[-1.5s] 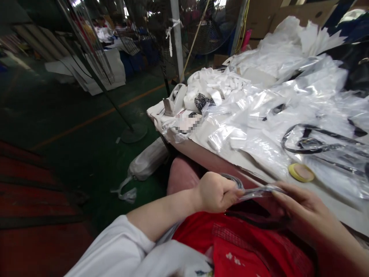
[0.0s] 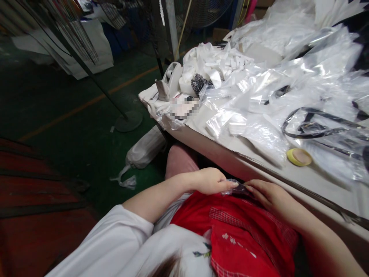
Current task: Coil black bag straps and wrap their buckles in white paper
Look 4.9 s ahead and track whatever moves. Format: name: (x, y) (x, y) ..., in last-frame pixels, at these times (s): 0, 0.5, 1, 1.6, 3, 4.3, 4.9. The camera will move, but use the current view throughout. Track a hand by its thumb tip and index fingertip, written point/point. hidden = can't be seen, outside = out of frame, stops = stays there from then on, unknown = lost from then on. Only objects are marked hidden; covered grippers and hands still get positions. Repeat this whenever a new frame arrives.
black strap in clear plastic sleeve: (236, 187) (233, 179) (235, 182) (247, 196) (239, 195) (238, 200) (237, 201)
left hand: (241, 184)/(220, 196) (227, 156)/(240, 179) (235, 162)/(232, 166) (251, 184)/(255, 177) (240, 178)/(239, 183) (236, 183)/(236, 187) (237, 183)/(237, 186)
right hand: (246, 189)/(241, 194) (240, 181)/(227, 180) (233, 185)/(230, 182) (246, 192)/(241, 195) (235, 197)/(233, 195) (233, 198)/(231, 193) (236, 201)/(231, 196)

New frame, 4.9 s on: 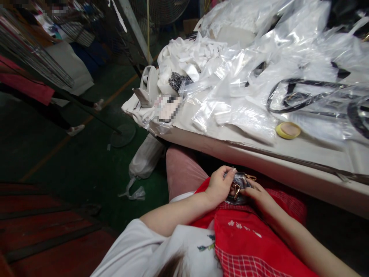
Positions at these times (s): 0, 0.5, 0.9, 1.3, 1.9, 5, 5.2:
white serrated paper strip: hidden hidden hidden hidden hidden (288, 66) (278, 72)
right hand: (236, 188)/(232, 184) (236, 190)/(231, 184) (230, 194)/(232, 189) (231, 200)/(230, 189) (230, 198)/(231, 192) (287, 71)/(281, 81) (274, 80)/(272, 86)

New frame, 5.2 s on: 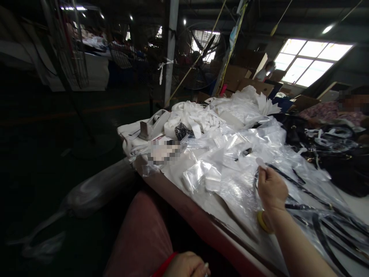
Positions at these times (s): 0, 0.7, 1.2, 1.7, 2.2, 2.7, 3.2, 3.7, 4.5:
white serrated paper strip: (262, 165) (257, 219) (277, 212) (295, 172) outside outside outside outside outside
left hand: (209, 264)/(210, 276) (207, 268)/outside outside outside (206, 270)/outside (204, 269)/outside outside outside outside
right hand: (259, 170)/(257, 173) (246, 193)/(235, 196) (300, 194)/(293, 189) (294, 164)/(275, 160) outside outside outside (206, 273)/outside outside

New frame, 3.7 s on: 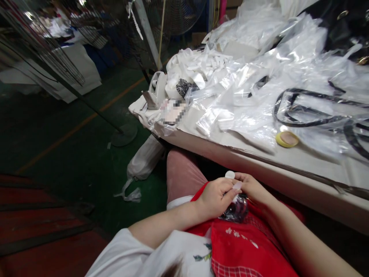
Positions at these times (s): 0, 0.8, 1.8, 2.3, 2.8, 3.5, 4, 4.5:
black strap in clear plastic sleeve: (235, 208) (233, 209) (238, 184) (240, 172) (252, 170) (252, 148) hidden hidden
white serrated paper strip: (234, 182) (238, 181) (241, 163) (254, 156) (264, 154) (265, 129) hidden hidden
left hand: (239, 190)/(240, 195) (240, 185)/(237, 196) (228, 156)/(230, 164) (242, 172)/(239, 171) (257, 184)/(257, 172) (250, 152)/(250, 144) unknown
right hand: (229, 177)/(229, 185) (243, 187)/(237, 181) (240, 179)/(235, 173) (247, 173)/(238, 166) (266, 167)/(252, 162) (257, 149)/(250, 148) outside (299, 171)/(304, 155)

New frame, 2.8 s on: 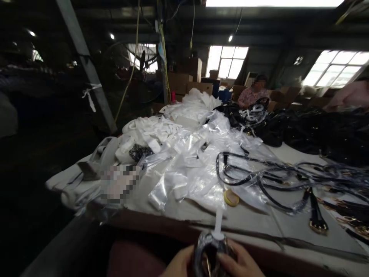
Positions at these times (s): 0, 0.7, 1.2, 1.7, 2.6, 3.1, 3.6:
black strap in clear plastic sleeve: (212, 255) (207, 224) hidden hidden hidden hidden hidden
white serrated paper strip: (219, 225) (212, 198) hidden hidden hidden hidden hidden
left hand: outside/(218, 254) (203, 237)/(205, 216) unknown
right hand: (223, 248)/(212, 236) (210, 224)/(205, 221) (250, 131)/(249, 136) (252, 227)/(248, 208) (251, 224)/(246, 206) (248, 222)/(246, 207) (252, 219)/(249, 209)

